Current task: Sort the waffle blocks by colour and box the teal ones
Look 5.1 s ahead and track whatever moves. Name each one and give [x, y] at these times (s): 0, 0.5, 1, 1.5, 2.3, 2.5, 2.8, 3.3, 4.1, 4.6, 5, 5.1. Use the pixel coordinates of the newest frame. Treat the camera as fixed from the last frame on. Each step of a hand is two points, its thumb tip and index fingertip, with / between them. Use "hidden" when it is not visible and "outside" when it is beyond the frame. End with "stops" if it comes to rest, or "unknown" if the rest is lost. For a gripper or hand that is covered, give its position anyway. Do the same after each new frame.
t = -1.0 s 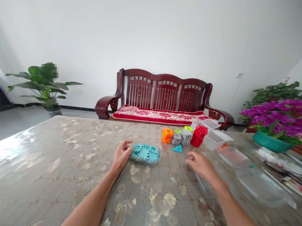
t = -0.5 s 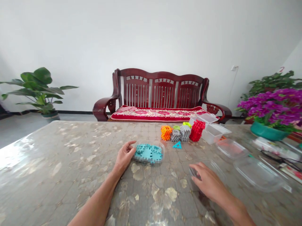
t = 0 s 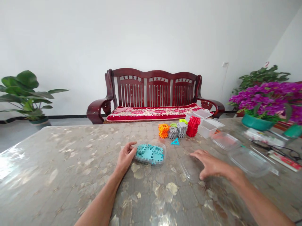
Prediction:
clear plastic box of teal waffle blocks: [150, 154] [150, 154] [150, 154] [145, 156] [147, 156] [147, 156] [148, 156] [148, 156] [152, 157] stops
clear plastic lid: [196, 168] [203, 174] [169, 145] [150, 150] [148, 151] [148, 151] [149, 151] [151, 145] [153, 147] [153, 152] [155, 152] [156, 147]
left hand: [136, 149]/[136, 144] [137, 149]/[137, 145] [137, 148]/[138, 145] [137, 148]/[139, 144] [136, 150]/[138, 143] [135, 150]/[137, 142] [133, 147]/[137, 142] [135, 145]/[134, 137] [140, 145]/[138, 139] stops
right hand: [202, 179]/[189, 156] [203, 170]/[200, 163] [174, 145]/[168, 142] [148, 161]/[146, 157] [156, 152]/[157, 141] [153, 165]/[154, 145] [158, 159]/[155, 152] [167, 139]/[165, 138] [166, 139]/[165, 136] [165, 142]/[162, 140] [167, 140]/[165, 138] [171, 138]/[169, 135]

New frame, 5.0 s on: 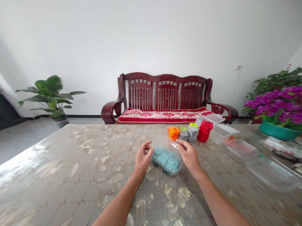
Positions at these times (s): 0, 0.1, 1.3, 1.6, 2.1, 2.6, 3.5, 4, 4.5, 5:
clear plastic box of teal waffle blocks: [166, 161] [166, 161] [165, 160] [166, 161] [167, 160] [167, 160] [177, 156] [186, 158] [202, 152] [202, 153]
clear plastic lid: [168, 154] [170, 149] [167, 154] [167, 155] [168, 156] [168, 156] [177, 152] [186, 155] [203, 149] [202, 149]
left hand: [153, 148]/[150, 143] [153, 148]/[151, 142] [152, 149]/[156, 145] [155, 151]/[158, 147] [165, 149]/[167, 140] [167, 152]/[168, 144] [164, 148]/[163, 141] [151, 157]/[152, 151] [152, 159]/[153, 153] [153, 159]/[155, 153]
right hand: [179, 143]/[177, 141] [184, 141]/[181, 139] [174, 168]/[168, 173] [172, 156]/[173, 144] [167, 160]/[170, 145] [165, 162]/[170, 148] [190, 150]/[191, 143] [201, 151]/[197, 152] [223, 152]/[221, 148] [218, 148]/[220, 147]

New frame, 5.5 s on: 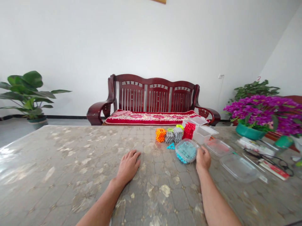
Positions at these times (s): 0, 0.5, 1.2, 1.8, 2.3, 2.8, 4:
clear plastic box of teal waffle blocks: [187, 153] [182, 153] [151, 157] [153, 157] [154, 157] [154, 159] [152, 160]
clear plastic lid: [187, 149] [182, 150] [151, 154] [153, 154] [154, 154] [154, 155] [151, 155]
left hand: [137, 160]/[140, 154] [140, 160]/[142, 154] [147, 164]/[143, 149] [155, 169]/[154, 150] [157, 168]/[154, 153] [156, 170]/[154, 152] [156, 163]/[154, 152]
right hand: [200, 150]/[201, 147] [194, 149]/[196, 147] [165, 155]/[166, 165] [164, 155]/[168, 165] [164, 155]/[168, 166] [163, 166]/[163, 160] [160, 160]/[159, 157]

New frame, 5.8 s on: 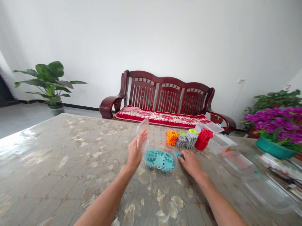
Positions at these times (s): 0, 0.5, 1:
blue triangular waffle block: [179, 155] [167, 148] [159, 150]
right hand: [180, 158]/[180, 158] [169, 151]/[170, 152] [164, 152]/[162, 152]

